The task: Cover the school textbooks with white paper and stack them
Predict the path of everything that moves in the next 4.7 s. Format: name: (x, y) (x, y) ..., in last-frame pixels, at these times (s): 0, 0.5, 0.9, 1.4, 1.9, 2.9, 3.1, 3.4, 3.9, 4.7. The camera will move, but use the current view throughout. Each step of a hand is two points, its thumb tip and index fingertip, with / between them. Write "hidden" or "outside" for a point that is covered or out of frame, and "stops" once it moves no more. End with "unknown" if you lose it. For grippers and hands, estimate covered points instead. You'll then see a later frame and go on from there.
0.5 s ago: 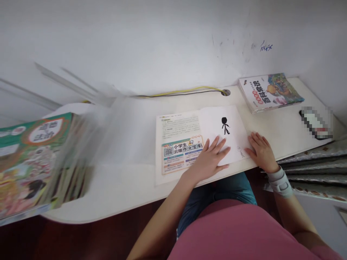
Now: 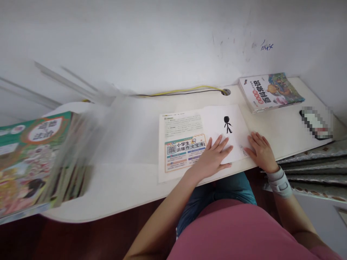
yellow and blue workbook: (204, 141) (205, 141) (207, 140) (208, 138) (210, 138) (207, 139) (204, 147) (213, 139) (207, 142) (221, 133)
clear plastic book cover: (203, 142) (204, 142) (204, 142) (208, 138) (208, 139) (206, 141) (204, 147) (210, 141) (206, 144) (208, 140)
right hand: (246, 149)/(248, 137) (245, 149)/(247, 137) (246, 148)/(247, 138) (245, 147)/(247, 135) (201, 168)/(201, 157) (200, 166)/(194, 162) (225, 157)/(225, 156) (243, 160)/(245, 155) (212, 174)/(207, 159) (221, 156)/(215, 140)

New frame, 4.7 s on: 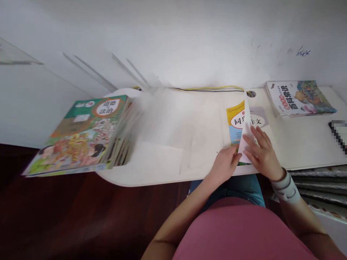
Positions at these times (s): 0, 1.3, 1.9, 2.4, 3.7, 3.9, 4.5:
yellow and blue workbook: (247, 131) (241, 134) (239, 135) (242, 136) (239, 136) stops
left hand: (240, 154)/(241, 149) (214, 155)/(203, 139) (214, 157)/(212, 142) (212, 158)/(214, 145) (210, 156)/(213, 145) (210, 155)/(213, 144) (213, 157)/(214, 144)
right hand: (244, 152)/(241, 136) (215, 145)/(212, 136) (213, 122)/(211, 105) (217, 116)/(217, 105) (219, 117)/(219, 107) (227, 140)/(224, 123) (228, 147)/(224, 134)

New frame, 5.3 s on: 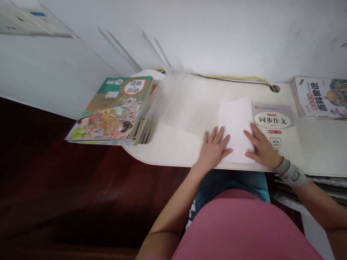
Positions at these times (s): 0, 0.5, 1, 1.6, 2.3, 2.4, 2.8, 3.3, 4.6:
yellow and blue workbook: (255, 133) (254, 133) (254, 133) (252, 132) (254, 133) (253, 133) (253, 133) (253, 133) (272, 135)
clear plastic book cover: (248, 134) (248, 134) (249, 135) (251, 134) (252, 134) (251, 134) (251, 134) (251, 135) (272, 133)
left hand: (230, 150)/(228, 137) (230, 147)/(230, 136) (236, 146)/(236, 133) (252, 140)/(251, 125) (254, 145)/(253, 128) (251, 144)/(250, 128) (255, 144)/(251, 128) (248, 140)/(246, 128) (249, 137)/(246, 117)
right hand: (244, 153)/(245, 129) (244, 149)/(246, 128) (245, 147)/(244, 128) (263, 138)/(264, 125) (263, 139)/(265, 126) (263, 139)/(265, 126) (263, 138)/(265, 125) (263, 138)/(265, 125) (302, 148)/(296, 141)

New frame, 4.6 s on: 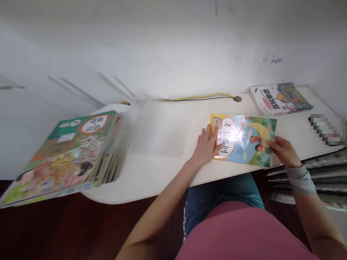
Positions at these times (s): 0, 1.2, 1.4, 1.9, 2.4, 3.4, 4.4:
yellow and blue workbook: (242, 139) (234, 140) (233, 140) (229, 139) stops
clear plastic book cover: (242, 137) (234, 137) (233, 137) (229, 137) (229, 136) (229, 138) (230, 139)
left hand: (223, 146)/(217, 129) (222, 121)/(222, 122) (219, 119)/(219, 120) (218, 117)/(219, 115) (235, 129)/(226, 121) (231, 132)/(229, 120) (202, 124)/(198, 118)
right hand: (268, 144)/(264, 139) (248, 117)/(245, 115) (247, 117)/(242, 117) (245, 115)/(240, 113) (247, 112)/(243, 112) (224, 123)/(221, 121) (239, 126)/(239, 118)

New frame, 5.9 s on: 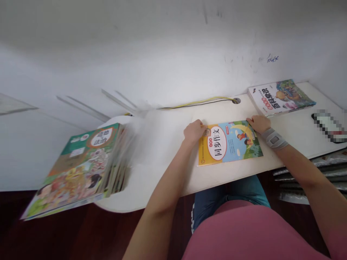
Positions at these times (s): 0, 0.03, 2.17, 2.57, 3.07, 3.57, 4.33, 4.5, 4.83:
yellow and blue workbook: (229, 142) (229, 142) (279, 94) stops
clear plastic book cover: (229, 142) (229, 142) (279, 94) stops
clear plastic book cover: (153, 137) (153, 137) (153, 137) (153, 137) (153, 137) (157, 138) (190, 131) (195, 132) (216, 141)
left hand: (206, 127)/(203, 127) (206, 127)/(203, 127) (260, 96)/(260, 98) (246, 104)/(246, 101) (179, 149)/(176, 143) (179, 149)/(179, 148) (199, 138)/(195, 125) (190, 152)/(188, 132) (175, 158)/(174, 148)
right hand: (247, 118)/(251, 122) (247, 119)/(252, 122) (246, 121)/(247, 124) (247, 119)/(248, 123) (248, 121)/(252, 125) (249, 121)/(254, 125) (205, 164)/(214, 140) unknown

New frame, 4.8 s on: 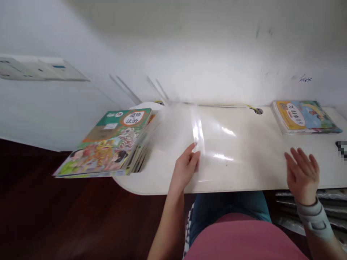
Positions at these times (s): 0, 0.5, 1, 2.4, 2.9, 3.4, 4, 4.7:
clear plastic book cover: (236, 146) (237, 149) (229, 148) stops
green illustrated textbook: (106, 142) (106, 142) (106, 142) (107, 148) (109, 150) (94, 139) (224, 128) hidden
left hand: (198, 153)/(196, 143) (197, 158)/(196, 150) (173, 146)/(169, 137) (117, 170)/(121, 168) (117, 172)/(127, 154) (83, 157)/(87, 145) (207, 141)/(200, 123) unknown
right hand: (288, 165)/(283, 154) (268, 178)/(268, 164) (276, 169)/(276, 157) unknown

